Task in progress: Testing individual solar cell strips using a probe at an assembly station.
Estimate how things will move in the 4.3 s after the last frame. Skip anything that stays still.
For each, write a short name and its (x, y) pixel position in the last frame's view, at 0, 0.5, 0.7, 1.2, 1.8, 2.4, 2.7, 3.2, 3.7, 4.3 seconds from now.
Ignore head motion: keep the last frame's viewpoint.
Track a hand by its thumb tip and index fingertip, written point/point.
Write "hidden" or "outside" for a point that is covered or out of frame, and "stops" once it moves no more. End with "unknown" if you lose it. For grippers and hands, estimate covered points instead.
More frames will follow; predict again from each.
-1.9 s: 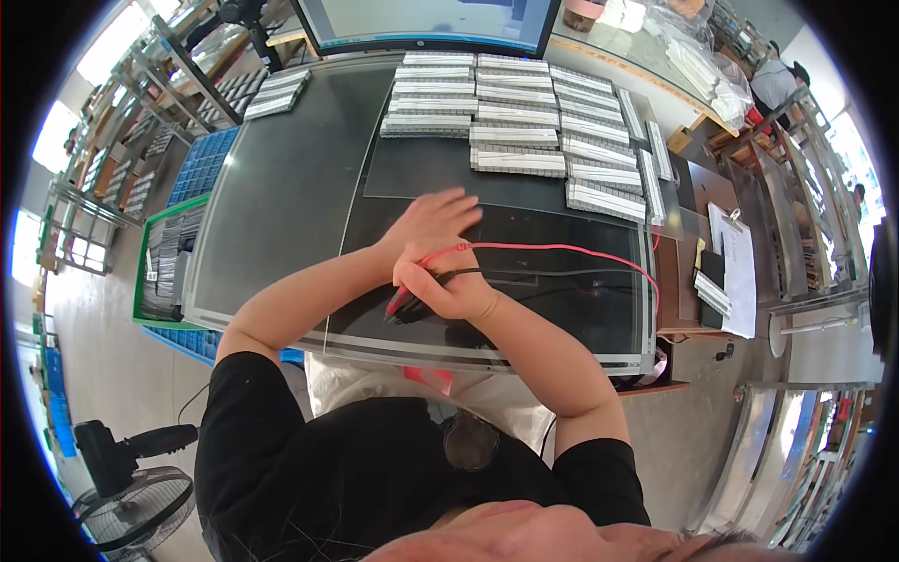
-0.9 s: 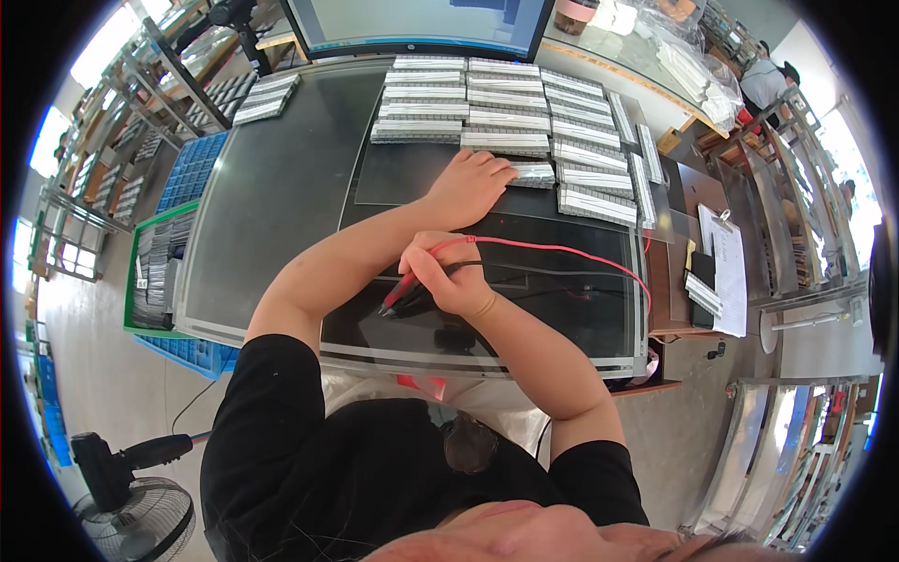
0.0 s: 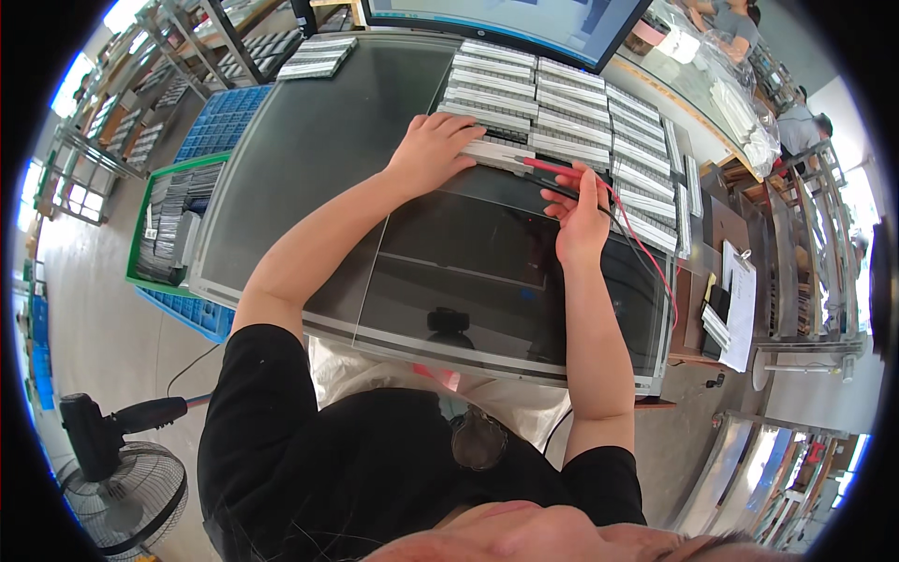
red and black test probes: (562, 178) (555, 181) (543, 189) (547, 186) (552, 183) (552, 181) (540, 188) stops
solar cell strip: (487, 149) (483, 178) (487, 195) (484, 193) (487, 233) (484, 232) (484, 232) (484, 232) hidden hidden
solar cell strip: hidden (486, 149) (486, 149) (486, 149) (486, 149) (485, 151) (484, 189) (482, 190) (483, 229) (483, 229)
left hand: (470, 159)/(481, 129) (462, 187)/(474, 158) (469, 205)/(477, 178) (465, 205)/(475, 185) (464, 246)/(474, 223) (456, 157)/(469, 132) (456, 198)/(466, 174) (454, 197)/(462, 173) (458, 205)/(466, 178) (458, 164)/(468, 132)
right hand: (591, 174)/(575, 165) (587, 169)/(568, 166) (569, 171)/(553, 171) unknown

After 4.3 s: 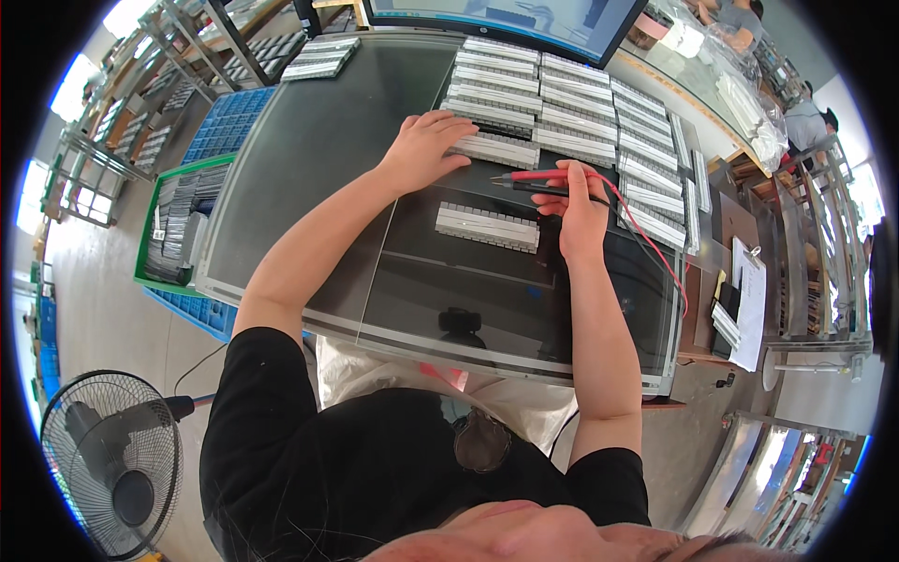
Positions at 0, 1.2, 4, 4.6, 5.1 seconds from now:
red and black test probes: (549, 183) (551, 179) (536, 184) (569, 170) (571, 173)
solar cell strip: (492, 148) (493, 236) hidden hidden hidden
solar cell strip: hidden hidden (487, 185) (486, 187) (478, 150)
left hand: (462, 160)/(472, 128) (459, 243)/(482, 217) (464, 195)/(474, 169) (460, 194)/(474, 165) (430, 160)/(466, 157)
right hand: (576, 164)/(560, 165) (582, 163)/(564, 162) (561, 166)/(547, 167) (603, 163)/(586, 161) (605, 168)/(587, 165)

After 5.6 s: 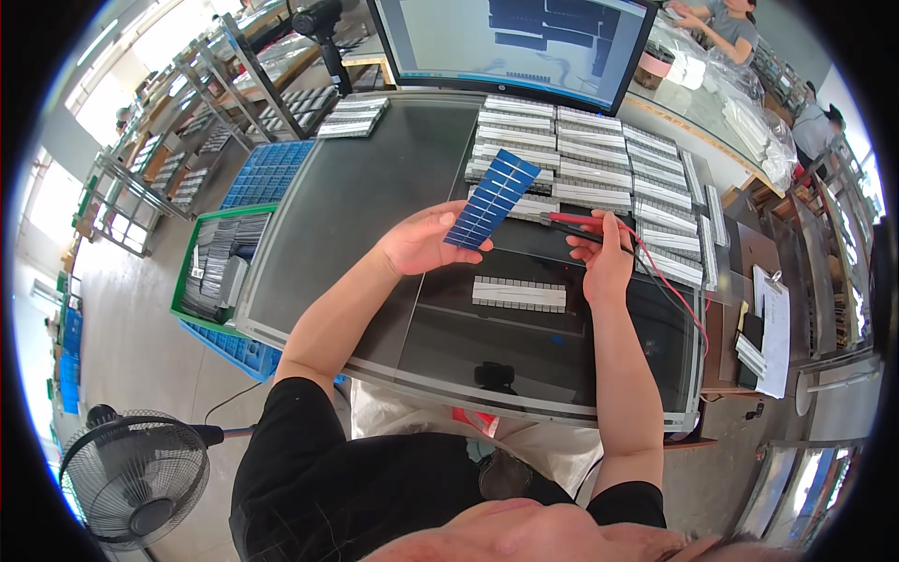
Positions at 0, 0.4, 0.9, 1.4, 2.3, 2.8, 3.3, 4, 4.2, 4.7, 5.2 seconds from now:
red and black test probes: (583, 226) (610, 221) (611, 218) (616, 220) (620, 219) (618, 219) (615, 219) (616, 221) (619, 217) (627, 214) (617, 217)
solar cell strip: (492, 200) (502, 205) (521, 225) (523, 227) (521, 226) (521, 227) (520, 227) (522, 227) (522, 227) (534, 263) (519, 293)
left hand: (447, 214)/(486, 210) (458, 215)/(492, 216) (483, 229)/(507, 229) stops
right hand: (611, 216)/(595, 214) (653, 225)/(632, 209) (657, 225)/(634, 209) (662, 226)/(636, 210) (664, 225)/(639, 209) (663, 224)/(640, 209) (660, 224)/(639, 210) (659, 223)/(634, 209) (662, 222)/(636, 209) (664, 224)/(643, 209) (654, 221)/(634, 210)

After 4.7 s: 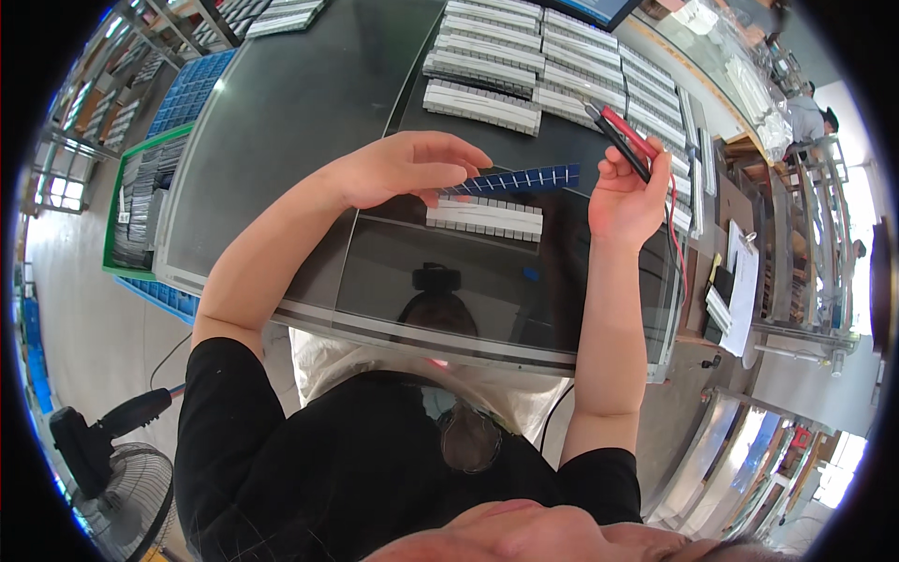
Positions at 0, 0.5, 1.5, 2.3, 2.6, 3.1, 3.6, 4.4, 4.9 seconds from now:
red and black test probes: (627, 139) (613, 139) (577, 170) (574, 175) (573, 175) (568, 171) (566, 166) stops
solar cell strip: (508, 180) (486, 215) (486, 199) (481, 210) (481, 210) (481, 210) (481, 210) hidden hidden
solar cell strip: (485, 218) (485, 218) (490, 224) (487, 239) (482, 240) (478, 243) (474, 257) (466, 199) (473, 182)
left hand: (462, 174)/(482, 164) (454, 220)/(478, 187) (458, 222)/(493, 202) (477, 246)/(489, 213) (468, 261)/(478, 225) (465, 258)/(477, 226) (456, 273)/(464, 249) (455, 212)/(461, 185) (466, 206)/(472, 179)
right hand: (669, 161)/(646, 138) (658, 154)/(634, 136) (608, 136)/(591, 146) (609, 137)/(593, 150) (606, 138)/(590, 151) (600, 137)/(585, 150) (596, 132)/(582, 143) stops

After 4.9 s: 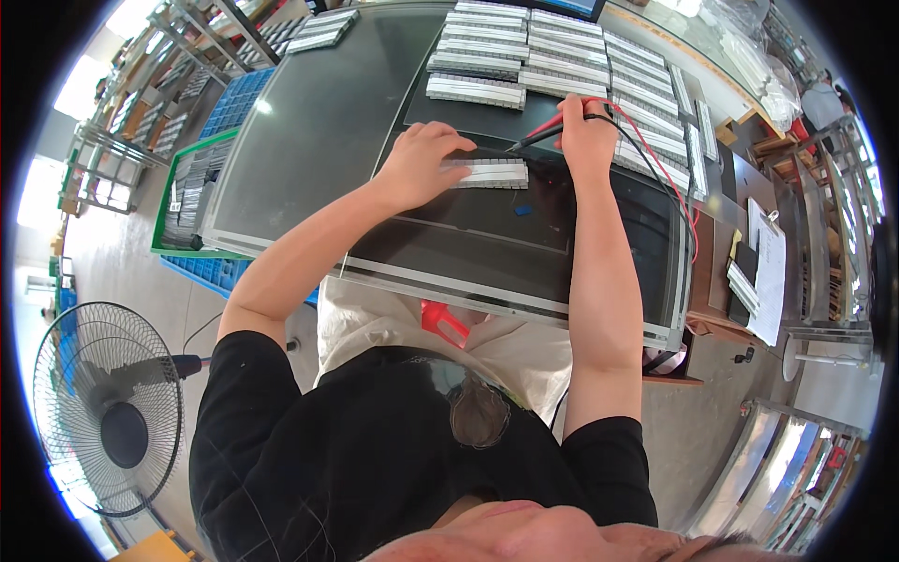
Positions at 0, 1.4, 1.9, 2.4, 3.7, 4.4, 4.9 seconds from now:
red and black test probes: (549, 129) (539, 120) (552, 118) (554, 109) (539, 113) (560, 115) (544, 113)
solar cell strip: (475, 157) (476, 177) (485, 188) (485, 188) hidden hidden hidden
solar cell strip: (476, 89) (476, 89) (488, 93) (475, 94) (471, 171) stops
solar cell strip: hidden hidden hidden hidden (460, 85) (496, 95) (476, 115)
left hand: (462, 170)/(467, 148) (458, 189)/(474, 164) (456, 108)/(461, 83) (453, 108)/(462, 80) (456, 185)/(462, 155) (473, 108)/(481, 77) (454, 127)/(463, 102)
right hand: (569, 97)/(561, 111) (567, 91)/(553, 108) (583, 99)/(559, 104) (587, 95)/(565, 97) (570, 95)/(554, 98) (588, 99)/(575, 100) (576, 95)/(560, 98)

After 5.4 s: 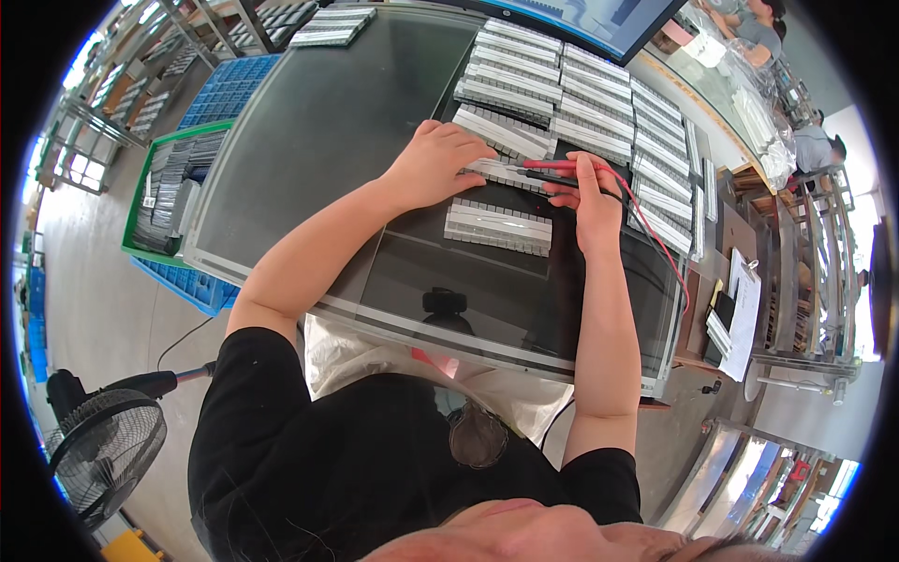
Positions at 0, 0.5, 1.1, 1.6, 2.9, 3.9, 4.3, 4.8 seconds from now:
red and black test probes: (558, 171) (576, 167) (570, 169) (555, 175) (563, 172) (555, 174) (557, 172) (568, 170)
solar cell strip: (507, 176) (508, 192) (501, 224) (501, 224) hidden hidden hidden hidden
solar cell strip: (503, 135) (503, 135) (505, 136) (501, 175) (501, 227) (501, 227) (501, 227) hidden
solar cell strip: hidden hidden hidden (506, 131) (505, 133) (504, 176) (504, 175) (505, 229)
right hand: (585, 157)/(570, 157) (611, 159)/(590, 155) (601, 158)/(582, 155) (583, 158)/(567, 158) (595, 157)/(578, 156) (581, 158)/(566, 158) (587, 157)/(569, 156) (602, 158)/(582, 156)

